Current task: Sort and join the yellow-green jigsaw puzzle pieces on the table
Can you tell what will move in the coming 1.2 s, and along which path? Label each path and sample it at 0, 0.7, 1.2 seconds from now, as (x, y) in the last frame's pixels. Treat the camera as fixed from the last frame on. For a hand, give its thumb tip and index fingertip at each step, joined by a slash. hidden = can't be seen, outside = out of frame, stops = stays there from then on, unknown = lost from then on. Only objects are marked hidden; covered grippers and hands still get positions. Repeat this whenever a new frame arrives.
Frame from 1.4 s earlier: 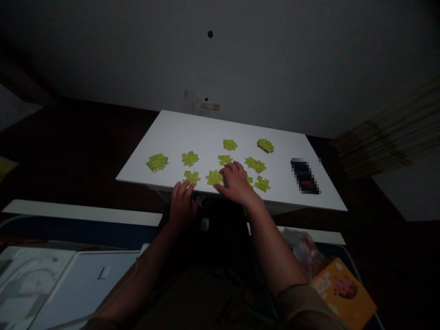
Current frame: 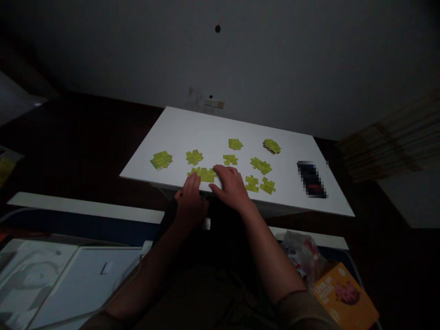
right hand: (211, 184)/(212, 167) (209, 182)/(208, 174) (208, 183)/(208, 176)

